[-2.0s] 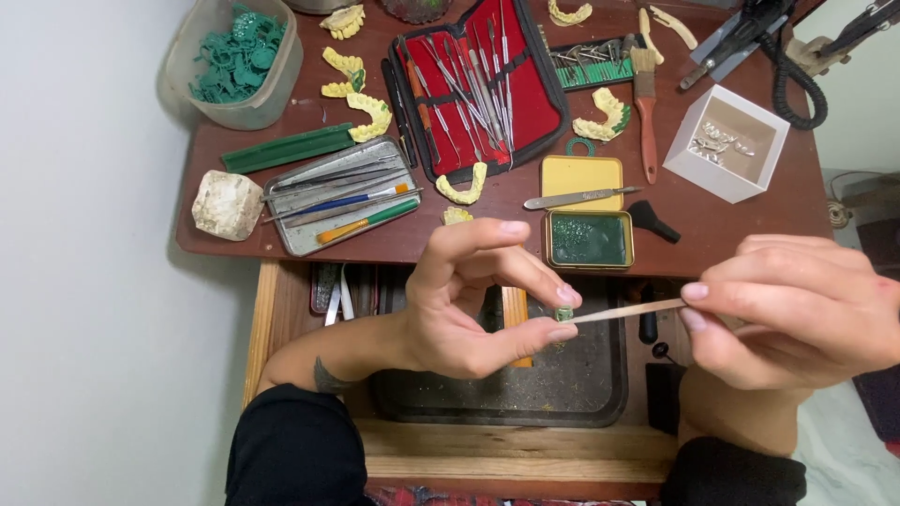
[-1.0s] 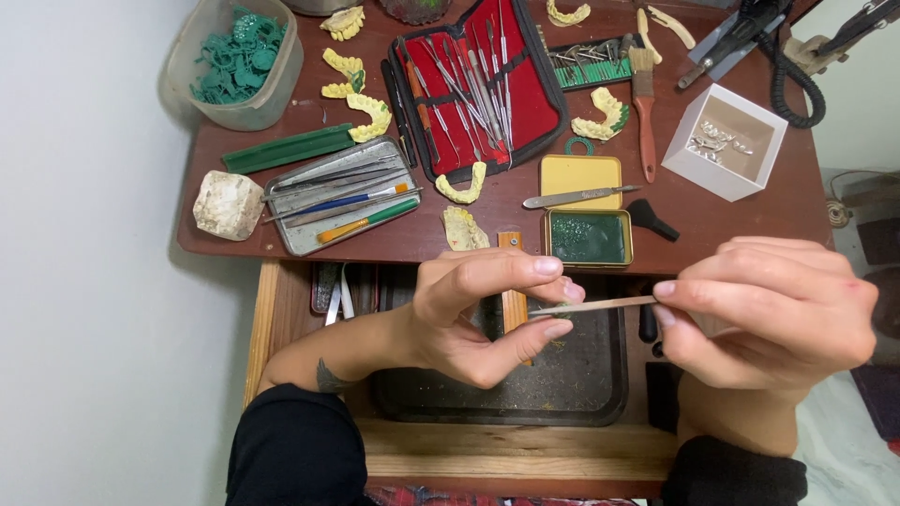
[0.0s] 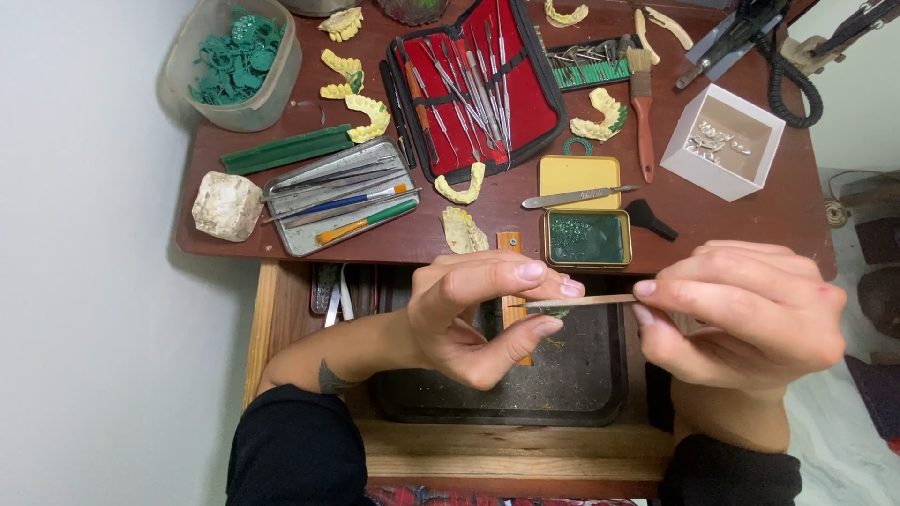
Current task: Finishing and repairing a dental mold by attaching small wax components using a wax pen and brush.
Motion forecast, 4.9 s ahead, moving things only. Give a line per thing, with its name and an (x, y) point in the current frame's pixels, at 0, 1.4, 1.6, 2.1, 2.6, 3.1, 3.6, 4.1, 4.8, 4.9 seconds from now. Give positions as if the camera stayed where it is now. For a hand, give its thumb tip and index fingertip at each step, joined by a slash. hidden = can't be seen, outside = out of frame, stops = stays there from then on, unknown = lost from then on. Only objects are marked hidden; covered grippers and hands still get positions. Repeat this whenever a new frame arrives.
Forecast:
thin metal needle file: (607, 299) (622, 294) (661, 290) (660, 291) (654, 298) (626, 309) (628, 311) (669, 301) (623, 316) (633, 316)
small green wax tooth cap: (557, 311) (558, 307) (557, 303) (554, 302) (552, 300) (560, 311) (566, 317) (566, 322) (578, 328) (574, 323)
left hand: (558, 325)/(531, 272) (556, 311)/(534, 281) (550, 306)/(530, 283) (553, 311)/(544, 297) (556, 323)/(533, 301) (567, 334)/(539, 318) (564, 333)/(522, 322) (570, 349)/(516, 308) (582, 347)/(530, 285) (576, 340)/(529, 285)
right hand: (638, 289)/(651, 287) (660, 282)/(673, 277) (695, 283)/(717, 273) (697, 283)/(713, 274) (688, 289)/(707, 280) (658, 298)/(674, 292) (655, 298)/(675, 295) (704, 283)/(716, 278) (656, 300)/(667, 298) (658, 299)/(676, 300)

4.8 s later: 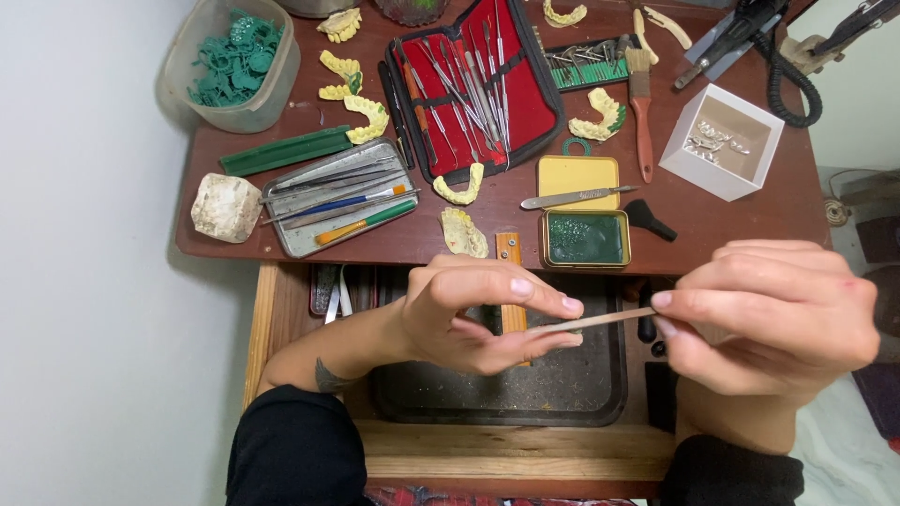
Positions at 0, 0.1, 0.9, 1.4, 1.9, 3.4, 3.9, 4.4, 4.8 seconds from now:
thin metal needle file: (619, 316) (629, 317) (641, 305) (634, 315) (640, 309) (590, 188) stops
small green wax tooth cap: (574, 329) (570, 324) (563, 327) (562, 317) (558, 312) hidden (551, 233) (560, 254) (568, 271)
black soft dusting brush: (648, 219) (648, 219) (648, 219) (648, 219) (648, 219) (648, 219) (660, 217) (624, 291) (651, 299)
left hand: (578, 347)/(525, 286) (573, 341)/(525, 286) (558, 347)/(511, 278) (550, 335)/(515, 275) (558, 335)/(515, 262) (544, 221)/(525, 201) (561, 240)/(534, 208) (565, 250)/(567, 219) (577, 262)/(566, 232)
right hand: (652, 300)/(663, 298) (654, 300)/(672, 300) (668, 292)/(679, 284) (663, 296)/(679, 294) (665, 293)/(681, 290) (669, 157)/(691, 163) (662, 227)/(672, 224) (614, 288)/(624, 273) (632, 278)/(643, 279)

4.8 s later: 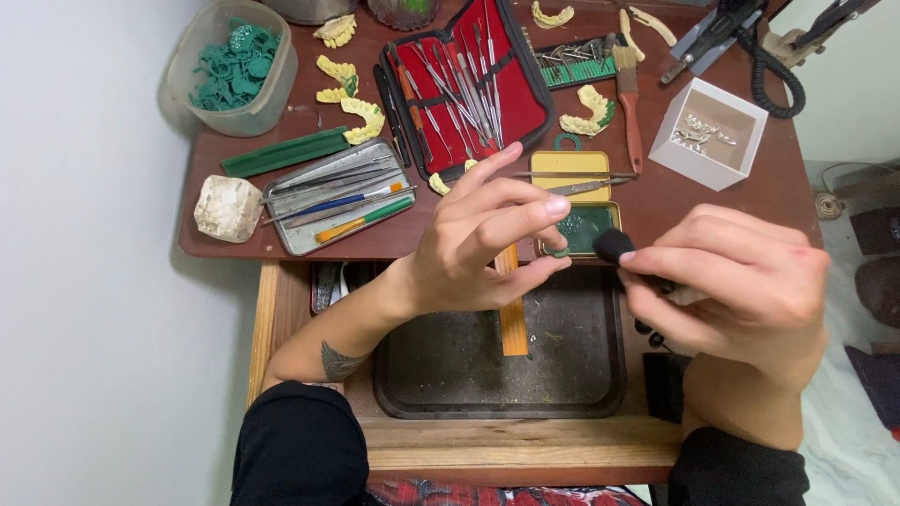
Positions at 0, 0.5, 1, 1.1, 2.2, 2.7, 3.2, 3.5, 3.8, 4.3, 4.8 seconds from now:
small green wax tooth cap: (558, 253) (558, 258) (559, 267) (559, 268) (553, 272) (559, 272) (552, 270) (552, 273) (556, 275) (557, 279) (552, 283)
black soft dusting brush: (627, 257) (604, 267) (590, 277) (616, 274) (632, 232) (615, 264) (596, 278) (605, 288) (665, 177) (642, 168) (635, 179)
left hand: (568, 247)/(554, 212) (564, 253)/(555, 212) (559, 255)/(566, 222) (566, 254)/(570, 223) (563, 287)/(524, 208) (559, 290)/(499, 197) (553, 287)/(522, 162) (549, 290)/(525, 163) (551, 294)/(519, 165) (551, 293)/(501, 179) (554, 307)/(497, 208)
right hand: (620, 258)/(630, 258) (606, 272)/(608, 274) (595, 299)/(594, 290) (611, 277)/(614, 273) (622, 237)/(661, 232) (625, 285)/(654, 256) (610, 306)/(634, 281) (617, 308)/(637, 287) (686, 189)/(698, 186) (650, 187)/(667, 188) (559, 214)/(569, 206)

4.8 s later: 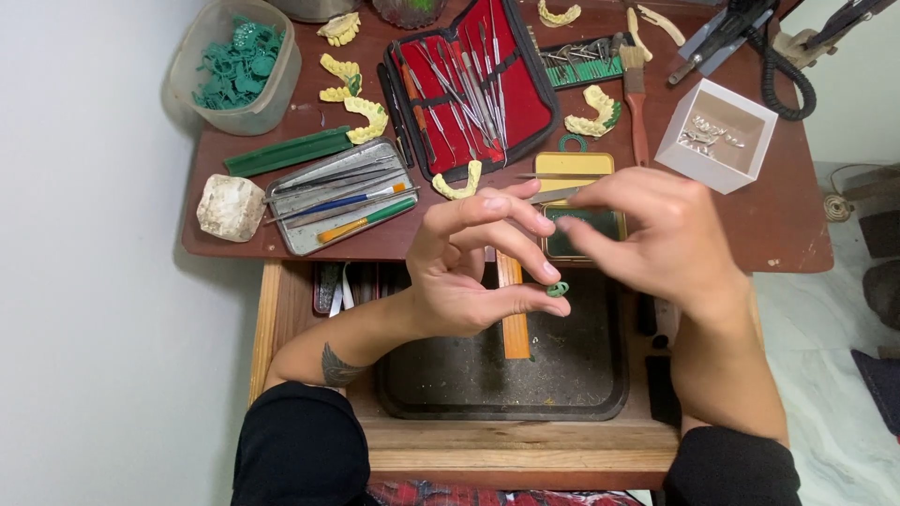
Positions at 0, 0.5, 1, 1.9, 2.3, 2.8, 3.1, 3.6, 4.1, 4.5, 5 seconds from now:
small green wax tooth cap: (557, 290) (487, 233) (483, 225) (534, 269) (542, 272) (556, 281) (555, 294) (564, 315) stops
black soft dusting brush: (644, 184) (634, 204) stops
yellow dental mold with handwriting: hidden hidden hidden (567, 251) (562, 258) (573, 270) (578, 279) (581, 283) (581, 282) (584, 278) (577, 292)
left hand: (559, 313)/(502, 213) (492, 253)/(415, 180) (491, 248)/(425, 192) (552, 276)/(517, 281) (538, 285)/(542, 287) (545, 291)/(543, 290) (552, 307)/(531, 276) (569, 331)/(532, 301) (561, 325)/(536, 288) (568, 331)/(534, 295) (543, 316)/(521, 296)
right hand: (565, 217)/(575, 210) (482, 263)/(484, 227) (498, 237)/(496, 222) (586, 282)/(568, 272) (568, 289)/(569, 282) (587, 303)/(576, 294) (592, 309)/(581, 304) (630, 313)/(615, 315) (630, 318)/(627, 315) (634, 319)/(628, 312) (627, 327)/(626, 323)

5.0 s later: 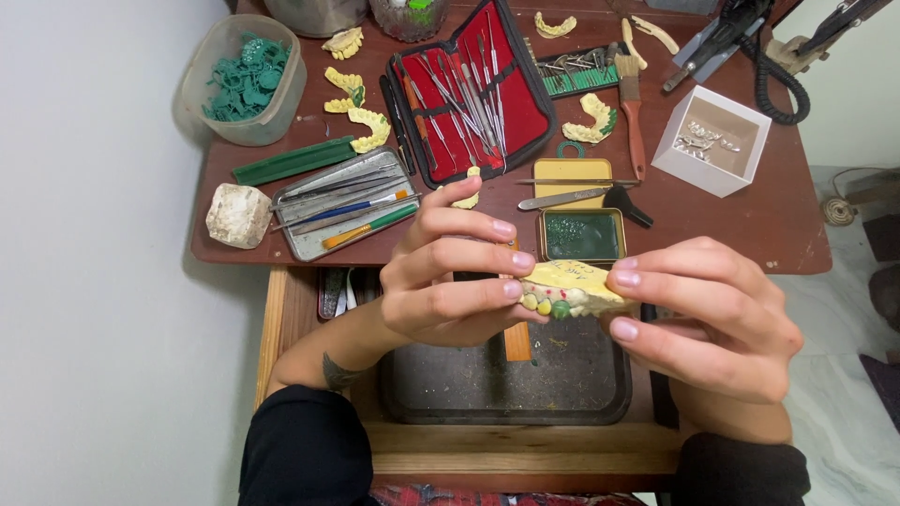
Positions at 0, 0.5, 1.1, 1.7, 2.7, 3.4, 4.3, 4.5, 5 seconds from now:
small green wax tooth cap: (560, 309) (564, 312) (563, 312) (568, 332) (564, 307) (563, 309) (562, 306) (565, 315) (564, 319)
yellow dental mold with handwriting: (571, 288) (573, 304) (576, 309) (574, 303) (573, 284) (575, 286) (579, 275) (572, 285) (566, 302)
left hand: (539, 312)/(517, 292) (550, 353)/(514, 302) (545, 378)/(514, 313) (539, 340)/(521, 321) (547, 318)/(519, 299) (541, 312)/(519, 295) (532, 301)/(521, 294) (544, 322)/(522, 311) (546, 367)/(519, 325)
right hand: (620, 321)/(619, 318) (599, 325)/(620, 317) (596, 336)/(627, 316) (603, 330)/(625, 322) (602, 298)/(618, 295) (604, 313)/(622, 313) (626, 316)/(626, 316) (613, 309)/(618, 305) (595, 309)/(605, 300)

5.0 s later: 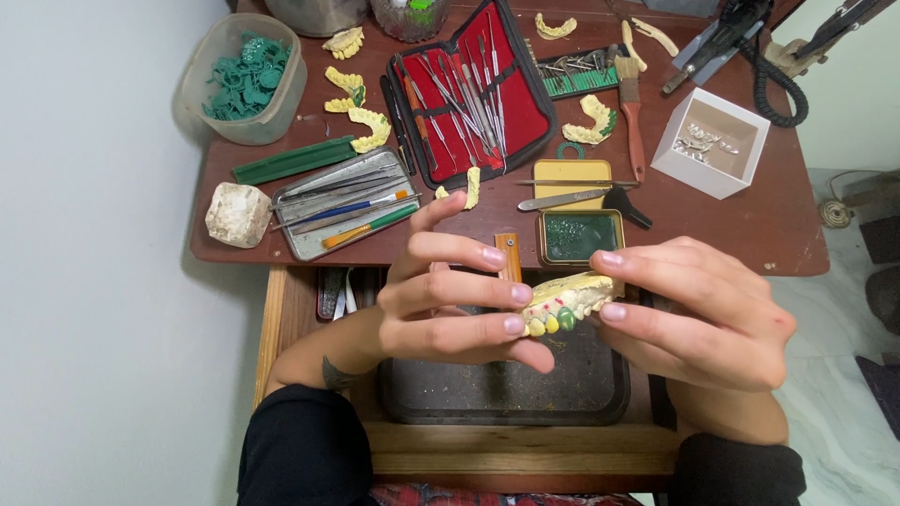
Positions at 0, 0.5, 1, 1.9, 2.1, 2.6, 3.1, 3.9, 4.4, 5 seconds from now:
small green wax tooth cap: (565, 319) (570, 305) (577, 289) (564, 264) (564, 264) (561, 268) (560, 271) (566, 270) stops
yellow dental mold with handwriting: (567, 302) (565, 295) (557, 270) (580, 241) (579, 240) (584, 238) (585, 243) (583, 256) (582, 263) (581, 270)
left hand: (547, 366)/(520, 324) (544, 362)/(522, 314) (544, 317)/(529, 299) (517, 254)/(532, 250) (515, 253)/(532, 250) (511, 260)/(533, 254) (508, 263)/(534, 261) (530, 262)/(534, 254) (529, 276)/(534, 262) (536, 307)/(536, 263)
right hand: (596, 309)/(605, 300) (586, 302)/(603, 291) (578, 281)/(589, 268) (599, 266)/(628, 273) (601, 269)/(626, 273) (617, 273)/(626, 275) (626, 280)/(629, 280) (603, 274)/(620, 273) (597, 277)/(617, 276) (598, 295)/(621, 283)

